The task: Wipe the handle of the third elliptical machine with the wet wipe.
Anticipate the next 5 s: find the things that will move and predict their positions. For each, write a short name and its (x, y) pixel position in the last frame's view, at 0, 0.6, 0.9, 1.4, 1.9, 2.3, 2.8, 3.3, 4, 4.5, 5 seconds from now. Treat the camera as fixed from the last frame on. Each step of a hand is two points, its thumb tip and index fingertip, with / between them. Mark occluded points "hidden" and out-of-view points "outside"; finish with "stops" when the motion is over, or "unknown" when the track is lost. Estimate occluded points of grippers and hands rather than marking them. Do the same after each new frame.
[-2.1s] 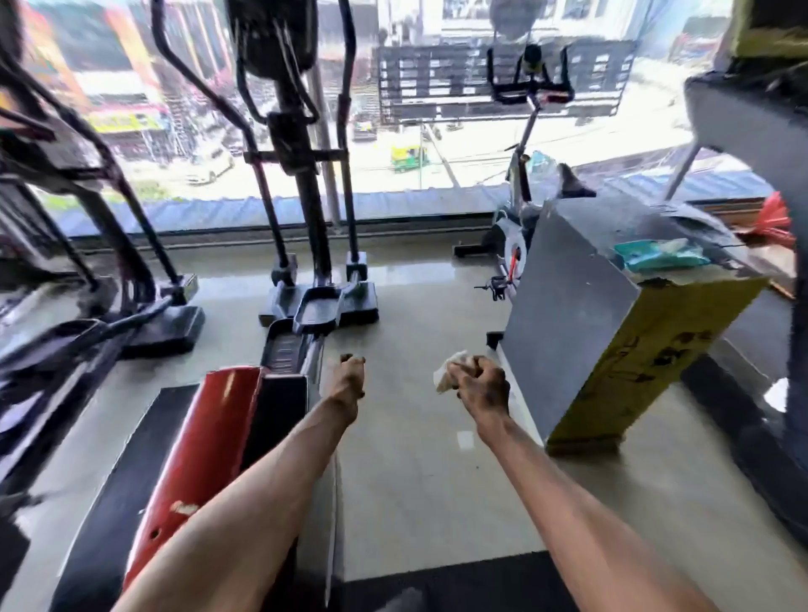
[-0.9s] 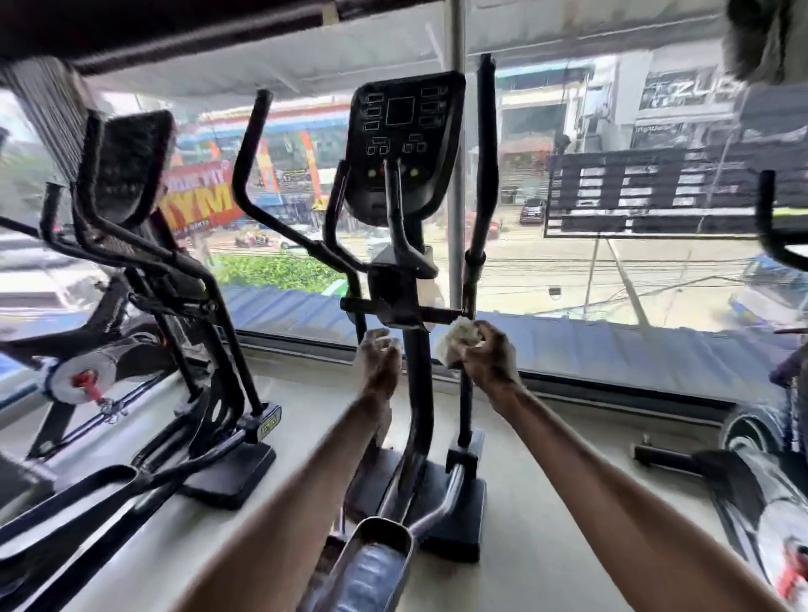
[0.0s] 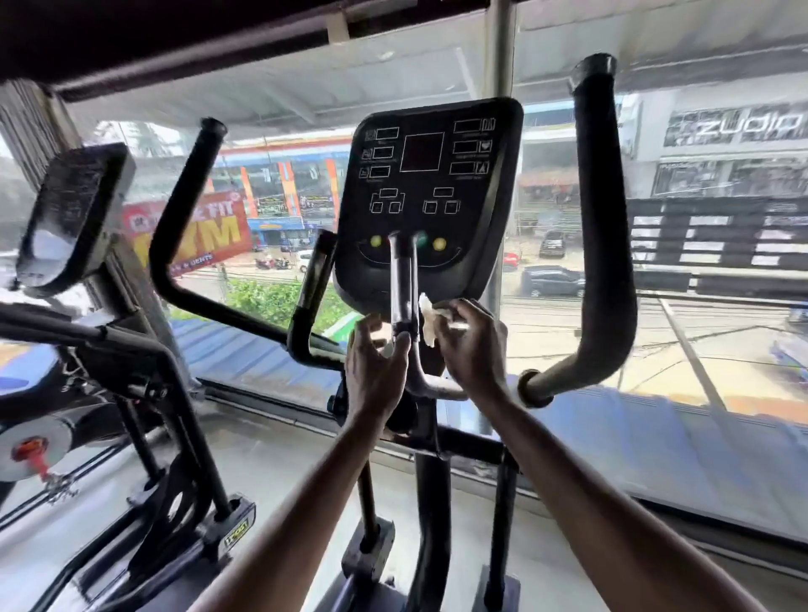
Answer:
white wet wipe: (431, 321) (396, 316) (384, 318) (385, 293) (379, 254) (385, 235) (389, 230) (378, 271) (387, 359) (394, 372) (421, 391)
left hand: (406, 335)/(388, 320) (408, 347)/(405, 335) (408, 347)/(402, 331) (400, 344)/(395, 329) (399, 347)/(388, 325) (399, 347)/(388, 325) (399, 347)/(389, 324) (393, 351)/(390, 336) (397, 311)/(396, 302) (405, 329)/(397, 318) (416, 357)/(404, 348)
right hand: (433, 314)/(429, 314) (409, 322)/(398, 312) (398, 319)/(389, 313) (398, 302)/(391, 296) (395, 254)/(390, 251) (401, 238)/(397, 236) (392, 230)/(390, 225) (388, 280)/(386, 277) (404, 369)/(398, 356) (418, 379)/(407, 368) (422, 393)/(424, 390)

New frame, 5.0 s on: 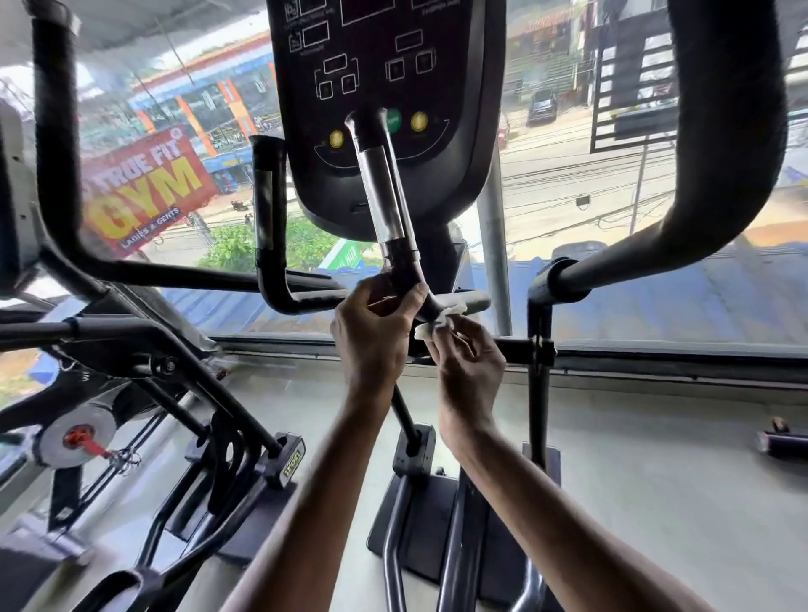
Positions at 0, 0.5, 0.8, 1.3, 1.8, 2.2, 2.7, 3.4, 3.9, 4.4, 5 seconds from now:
white wet wipe: (438, 322) (467, 315) (476, 309) (482, 306) (494, 301) (482, 298) (492, 297) (491, 288) (464, 286) (472, 286) (462, 289)
left hand: (422, 284)/(405, 276) (427, 300)/(407, 285) (432, 304)/(412, 289) (433, 305)/(416, 286) (434, 303)/(406, 283) (431, 305)/(403, 287) (434, 305)/(397, 286) (450, 316)/(405, 298) (439, 315)/(408, 296) (440, 313)/(409, 295) (425, 310)/(423, 304)
right hand: (439, 324)/(441, 319) (457, 314)/(458, 311) (468, 307)/(470, 306) (470, 307)/(471, 305) (487, 301)/(486, 299) (466, 310)/(468, 305) (486, 302)/(487, 295) (507, 255)/(473, 287) (501, 296)/(475, 286) (504, 290)/(477, 285) (486, 312)/(460, 294)

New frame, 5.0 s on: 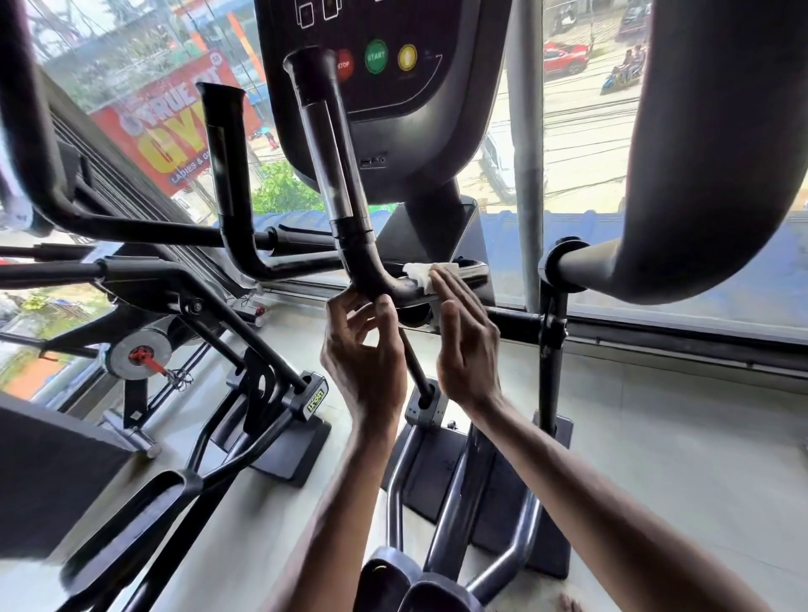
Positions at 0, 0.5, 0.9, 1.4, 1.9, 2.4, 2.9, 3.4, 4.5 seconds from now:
white wet wipe: (429, 275) (394, 283) (370, 246) (374, 266) (359, 193) (341, 157) (330, 70) (371, 217) (447, 266)
left hand: (378, 299)/(374, 292) (358, 296)/(371, 288) (352, 299)/(348, 270) (346, 280)/(337, 247) (353, 258)/(335, 219) (349, 235)/(325, 197) (349, 228)/(332, 187) (335, 249)/(325, 218) (398, 290)/(347, 266)
right hand: (449, 305)/(432, 278) (405, 303)/(404, 286) (390, 257)/(387, 252) (397, 267)/(392, 265) (376, 212)/(374, 204) (355, 165)/(355, 155) (337, 94)/(343, 86) (382, 244)/(376, 230) (469, 281)/(454, 261)

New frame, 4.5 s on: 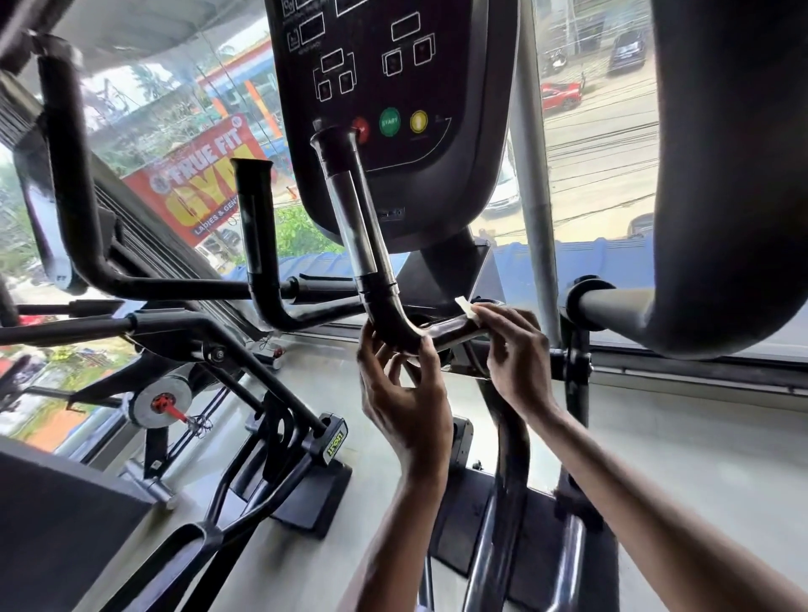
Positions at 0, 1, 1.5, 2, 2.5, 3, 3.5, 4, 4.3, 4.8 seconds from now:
white wet wipe: (467, 309) (456, 317) (428, 321) (443, 318) (424, 332) (399, 413) (385, 405) (421, 339) (438, 321) (469, 313)
left hand: (423, 338)/(372, 317) (420, 353)/(374, 325) (413, 354)/(374, 322) (407, 353)/(374, 321) (394, 355)/(369, 319) (398, 411)/(407, 411) (376, 418)/(380, 413) (421, 361)/(418, 342) (442, 347)/(430, 330) (475, 343)/(465, 313)
right hand: (491, 323)/(474, 304) (479, 340)/(466, 316) (448, 340)/(436, 320) (464, 337)/(452, 315) (438, 352)/(429, 331) (407, 421)/(403, 405) (405, 406)/(401, 402) (427, 367)/(439, 325) (399, 357)/(421, 333) (403, 355)/(409, 343)

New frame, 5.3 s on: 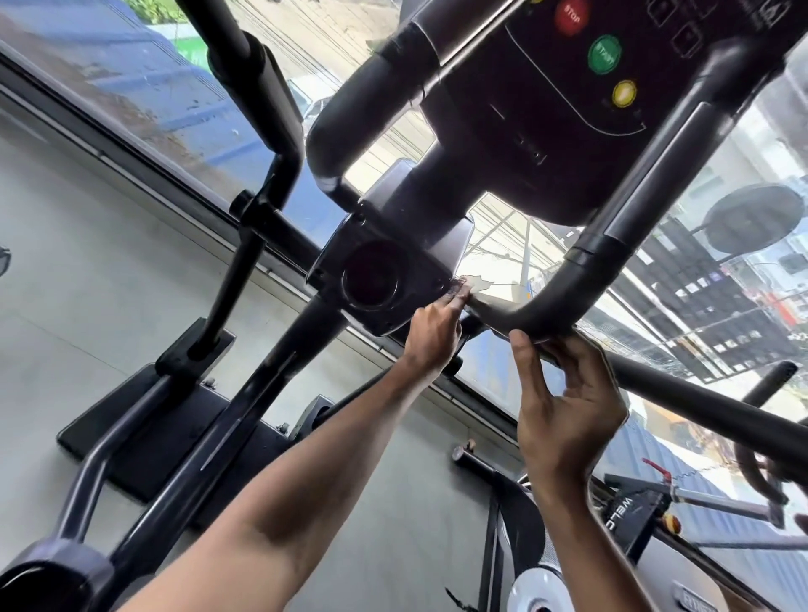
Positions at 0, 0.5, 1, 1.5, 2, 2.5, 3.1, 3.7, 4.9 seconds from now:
white wet wipe: (472, 285) (506, 300) (521, 304) (561, 312) (583, 315) (607, 208) (578, 206) (747, 6) (565, 335)
left hand: (447, 316)/(465, 286) (479, 327)/(485, 292) (499, 344)/(504, 305) (532, 362)/(545, 308) (551, 341)/(576, 317) (550, 293)/(540, 259) (615, 295)/(599, 242) (608, 279)/(611, 248) (593, 295)/(603, 270)
right hand: (523, 341)/(536, 337) (545, 337)/(542, 327) (602, 339)/(603, 299) (609, 354)/(605, 304) (572, 365)/(609, 311) (653, 229)/(631, 203) (603, 210)/(603, 205) (787, 23)/(782, 26) (559, 344)/(562, 357)

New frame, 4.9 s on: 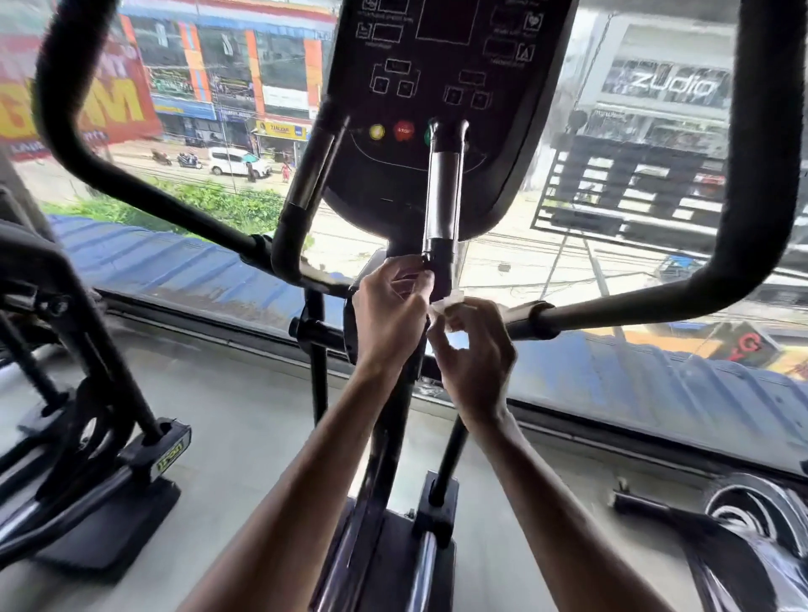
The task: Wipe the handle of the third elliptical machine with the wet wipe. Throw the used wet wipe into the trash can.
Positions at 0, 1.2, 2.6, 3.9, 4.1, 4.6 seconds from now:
white wet wipe: (444, 305) (462, 331) hidden hidden hidden hidden
left hand: (427, 274)/(427, 258) (451, 321)/(433, 286) unknown
right hand: (446, 313)/(449, 319) (455, 333)/(456, 339) unknown

